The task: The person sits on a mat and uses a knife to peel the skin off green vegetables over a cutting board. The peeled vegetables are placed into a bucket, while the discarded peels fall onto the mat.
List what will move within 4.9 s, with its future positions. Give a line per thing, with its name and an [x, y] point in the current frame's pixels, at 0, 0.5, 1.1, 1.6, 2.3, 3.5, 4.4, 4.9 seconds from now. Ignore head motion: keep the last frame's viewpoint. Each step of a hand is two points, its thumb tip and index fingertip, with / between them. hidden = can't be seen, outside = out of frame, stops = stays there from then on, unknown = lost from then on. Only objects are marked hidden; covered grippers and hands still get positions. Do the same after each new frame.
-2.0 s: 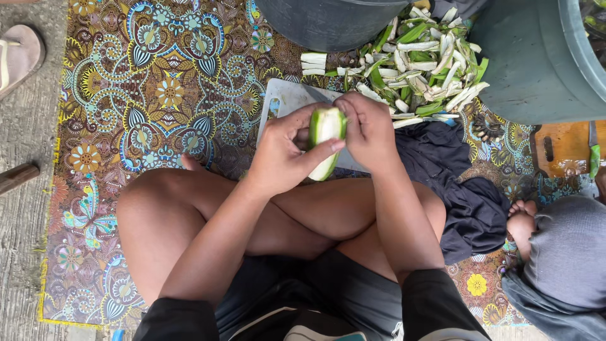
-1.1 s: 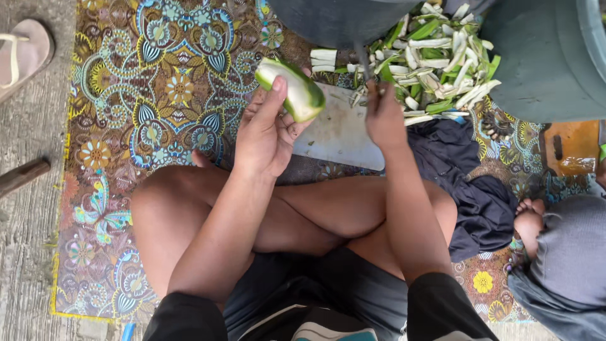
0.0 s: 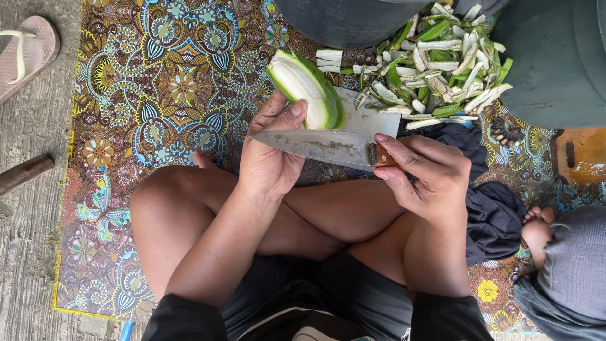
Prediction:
green banana: [306, 91] [299, 93] [303, 96] [310, 104] [299, 92] [299, 86] [311, 91] [323, 103]
kitchen knife with wooden handle: [348, 151] [351, 151] [353, 149] [345, 146] [369, 102] [340, 135] [348, 130] [345, 125]
left hand: [302, 103]/[302, 78] [300, 113]/[290, 81] [298, 124]/[289, 96] [318, 143]/[299, 120] [302, 109]/[291, 82] [291, 101]/[295, 87] [305, 110]/[308, 95] [323, 135]/[314, 130]
right hand: [381, 165]/[376, 140] [384, 167]/[383, 140] [384, 165]/[384, 138] [381, 162]/[379, 136] [377, 109]/[377, 117] [367, 151]/[363, 128] [372, 143]/[371, 122] [370, 137]/[366, 116]

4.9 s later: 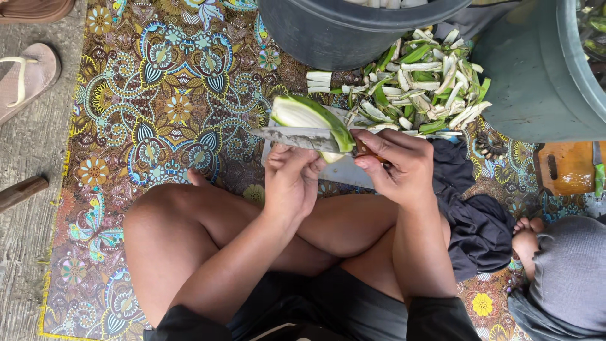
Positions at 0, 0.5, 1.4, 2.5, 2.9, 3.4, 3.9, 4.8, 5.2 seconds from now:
green banana: [312, 121] [268, 101] [300, 114] [312, 126] [312, 136] [313, 141] [310, 139] [309, 130] [315, 141]
kitchen knife with wooden handle: [331, 142] [374, 142] hidden hidden hidden hidden hidden hidden hidden
left hand: [313, 151]/[304, 147] [271, 110]/[265, 96] [310, 123]/[297, 100] [324, 137]/[317, 125] [321, 146]/[318, 132] [323, 154]/[318, 134] [325, 148]/[319, 134] [311, 132]/[314, 129] [327, 149]/[317, 128]
right hand: [355, 153]/[351, 134] [387, 142]/[384, 162] [319, 146]/[321, 118] [333, 123]/[326, 114] [331, 129]/[324, 130] [327, 124]/[327, 139] [326, 129]/[329, 112] [337, 125]/[338, 128] [325, 136]/[329, 117]

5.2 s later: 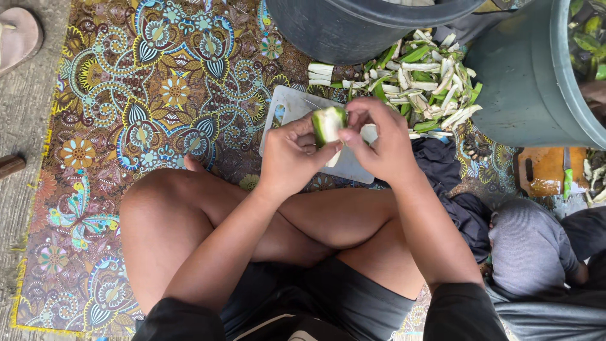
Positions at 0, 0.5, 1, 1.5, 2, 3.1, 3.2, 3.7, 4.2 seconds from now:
green banana: [329, 131] [335, 140] [334, 149] [338, 151] [332, 151] [326, 141] [323, 142] [313, 120] [313, 129]
curved strip of green banana peel: hidden hidden hidden hidden [349, 164] [341, 119] [337, 120] [344, 134] [346, 136]
left hand: [342, 140]/[330, 118] [342, 154]/[339, 130] [345, 154]/[339, 140] [346, 160]/[343, 145] [333, 161]/[340, 145] [337, 149]/[326, 127] [332, 152]/[323, 130] [311, 118]/[311, 114] [302, 127]/[309, 118]
right hand: [341, 126]/[345, 108] [354, 117]/[350, 122] [342, 121]/[346, 128] [350, 131]/[350, 138] [357, 121]/[354, 142] [346, 117]/[344, 137] [344, 119]/[343, 141] [326, 128]/[330, 129] [335, 125]/[327, 127]

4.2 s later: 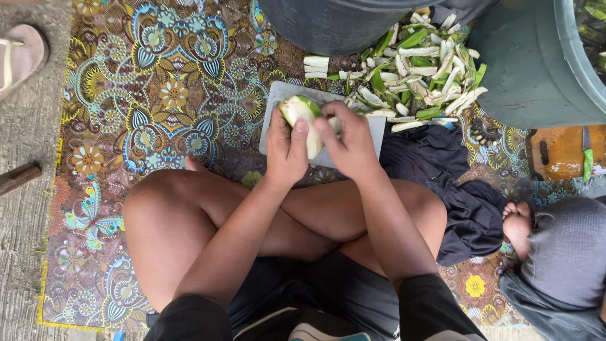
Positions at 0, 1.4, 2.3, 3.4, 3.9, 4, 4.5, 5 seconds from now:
green banana: [303, 121] [310, 132] [309, 113] [305, 113] [300, 120] [301, 120] [298, 119] [296, 114]
curved strip of green banana peel: [333, 125] [342, 126] [355, 92] stops
left hand: [292, 119]/[299, 110] [302, 115]/[311, 121] [327, 127]/[319, 107] [310, 112]/[302, 87] [302, 110]/[293, 91] [303, 109]/[291, 90] [304, 111]/[289, 92] [311, 114]/[292, 90]
right hand: [325, 116]/[318, 119] [355, 122]/[342, 135] [365, 84]/[384, 68] [356, 114]/[343, 99] [330, 128]/[320, 121] [336, 124]/[318, 121] [333, 124]/[316, 114] [318, 130]/[315, 121]

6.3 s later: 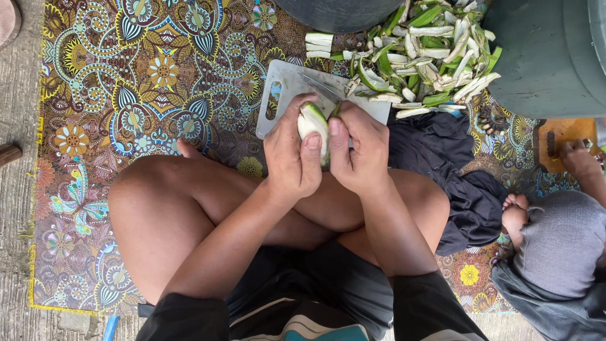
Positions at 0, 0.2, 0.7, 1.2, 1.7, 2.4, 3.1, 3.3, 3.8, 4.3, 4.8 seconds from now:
green banana: [313, 128] [292, 121] [299, 107] [295, 97] [285, 88] [297, 80] [300, 83] [294, 82] [297, 86] [292, 78] [270, 76]
kitchen knife with wooden handle: [331, 96] [331, 96] [337, 99] [349, 98] [363, 67] [319, 111] [303, 111] [300, 108] [277, 98] hidden [339, 91]
left hand: [308, 134]/[311, 93] [279, 125]/[284, 87] [288, 92]/[292, 76] [298, 95]/[272, 64] [283, 80]/[287, 77] [289, 67]/[304, 74] [296, 78]/[306, 77] [288, 85]/[295, 82] [299, 94]/[298, 89] [291, 98]/[287, 89] [274, 73]/[271, 69]
right hand: [341, 119]/[333, 135] [375, 94]/[355, 111] [349, 111]/[360, 108] [353, 107]/[358, 106] [365, 94]/[373, 78] [347, 139]/[340, 113] [353, 138]/[344, 116] [349, 137]/[343, 112] [349, 135]/[339, 108] [344, 133]/[339, 96] [351, 102]/[354, 106]

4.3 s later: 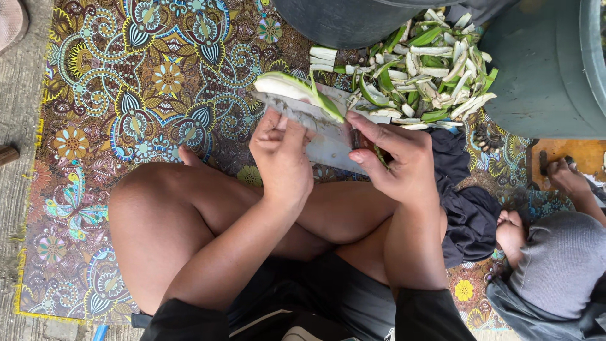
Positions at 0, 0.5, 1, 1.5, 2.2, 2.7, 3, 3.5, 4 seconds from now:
green banana: [299, 95] [278, 92] [293, 95] [306, 103] [310, 108] [316, 110] [321, 105] [309, 105] [306, 100]
left hand: [297, 113]/[294, 105] [284, 90]/[280, 85] [303, 96]/[289, 87] [321, 102]/[311, 94] [325, 110]/[319, 100] [328, 115]/[323, 99] [332, 112]/[326, 93] [324, 117]/[312, 93] [309, 103]/[312, 92]
right hand: [351, 150]/[346, 115] [352, 118]/[355, 121] [355, 97]/[356, 98] [329, 122]/[332, 119] [331, 124]/[335, 130] [351, 117]/[339, 134] [357, 127]/[342, 132] [342, 120]/[340, 137] [348, 108]/[333, 127]

